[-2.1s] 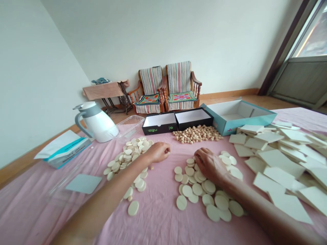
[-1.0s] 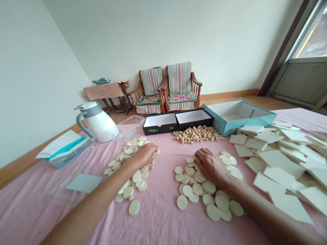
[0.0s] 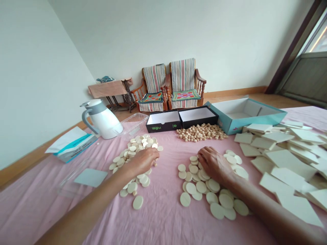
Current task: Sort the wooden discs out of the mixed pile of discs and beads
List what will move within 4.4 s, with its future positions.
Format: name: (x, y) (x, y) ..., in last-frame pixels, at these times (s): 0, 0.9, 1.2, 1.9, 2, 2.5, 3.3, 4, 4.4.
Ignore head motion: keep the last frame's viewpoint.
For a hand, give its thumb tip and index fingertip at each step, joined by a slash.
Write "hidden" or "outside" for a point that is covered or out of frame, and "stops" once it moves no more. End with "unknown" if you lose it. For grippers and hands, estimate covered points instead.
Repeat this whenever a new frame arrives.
small wooden bead: (155, 164) (180, 134) hidden hidden hidden hidden hidden hidden hidden
pile of wooden discs and beads: (134, 163) (134, 163) (134, 163) (134, 163) (134, 163) (138, 163) (140, 164) (138, 168) (139, 171)
left hand: (153, 161)/(155, 163) (178, 135)/(181, 134) (156, 162)/(160, 164) (179, 140)/(180, 135) (172, 137)/(170, 134) (152, 135)/(150, 138) (159, 136)/(158, 140) (157, 154)/(160, 156) (136, 142)/(138, 142)
right hand: (200, 155)/(200, 160) (200, 155)/(200, 159) (200, 155)/(200, 159) (200, 155)/(201, 161) (201, 155)/(201, 161) (201, 155)/(200, 160) (198, 155)/(199, 160) (194, 148)/(190, 150) (184, 133)/(181, 134)

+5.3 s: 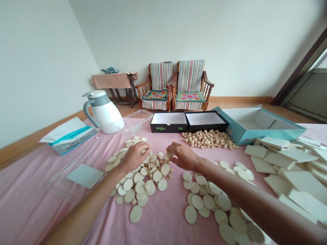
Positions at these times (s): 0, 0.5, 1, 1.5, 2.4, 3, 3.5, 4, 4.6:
round wooden disc: (169, 155) (200, 175) hidden hidden hidden hidden hidden hidden hidden
round wooden disc: hidden (166, 156) (164, 156) (166, 158) (166, 158) (188, 175) hidden hidden hidden
left hand: (151, 149)/(152, 151) (134, 153)/(137, 152) (131, 154)/(134, 153) stops
right hand: (172, 158)/(169, 155) (192, 167)/(186, 161) (166, 157)/(163, 156) (178, 159)/(171, 157) (178, 161)/(169, 157) (194, 176)/(183, 173) (175, 170)/(169, 171) (216, 136)/(211, 135) (169, 164)/(162, 161)

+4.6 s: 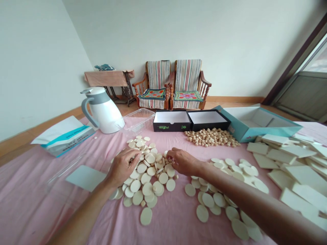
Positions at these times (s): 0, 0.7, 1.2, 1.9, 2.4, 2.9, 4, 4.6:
right hand: (176, 163)/(168, 160) (210, 133)/(206, 134) (178, 160)/(173, 161) (177, 148)/(171, 149) (187, 144)/(182, 142) (194, 155)/(189, 155) unknown

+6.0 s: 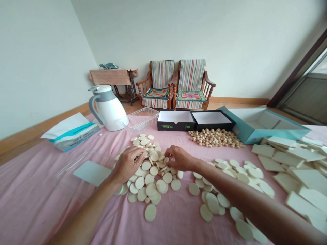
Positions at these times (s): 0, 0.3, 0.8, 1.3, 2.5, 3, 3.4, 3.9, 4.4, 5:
round wooden disc: (167, 160) (173, 154) hidden hidden hidden hidden hidden hidden hidden hidden
right hand: (169, 161)/(166, 159) (176, 156)/(175, 157) (180, 174)/(179, 167) (190, 175)/(184, 171) (187, 158)/(181, 157) (187, 148)/(182, 148) (182, 154)/(177, 154) (185, 159)/(178, 158) (197, 148)/(192, 147) (172, 163)/(167, 164)

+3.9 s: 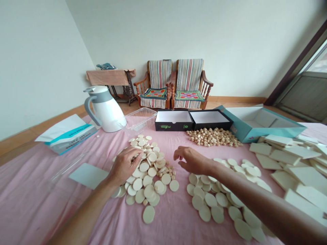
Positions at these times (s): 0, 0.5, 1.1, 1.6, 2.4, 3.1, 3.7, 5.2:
right hand: (183, 160)/(177, 159) (195, 147)/(190, 147) (170, 164)/(166, 165) (202, 137)/(197, 137) (185, 161)/(180, 160) (174, 169)/(166, 170) (201, 139)/(197, 140) (175, 180)/(171, 180)

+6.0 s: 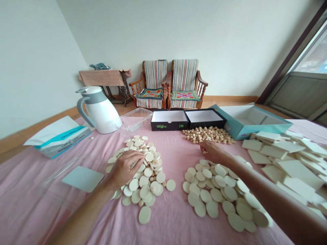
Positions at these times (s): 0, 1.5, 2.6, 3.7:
pile of wooden discs and beads: (140, 172) (142, 173) (151, 175) (151, 179)
left hand: (143, 160)/(146, 159) (152, 146)/(149, 145) (160, 139)/(160, 139) (160, 152)/(156, 155)
right hand: (208, 151)/(204, 152) (199, 170)/(200, 176) (202, 171)/(201, 177) (208, 137)/(205, 138)

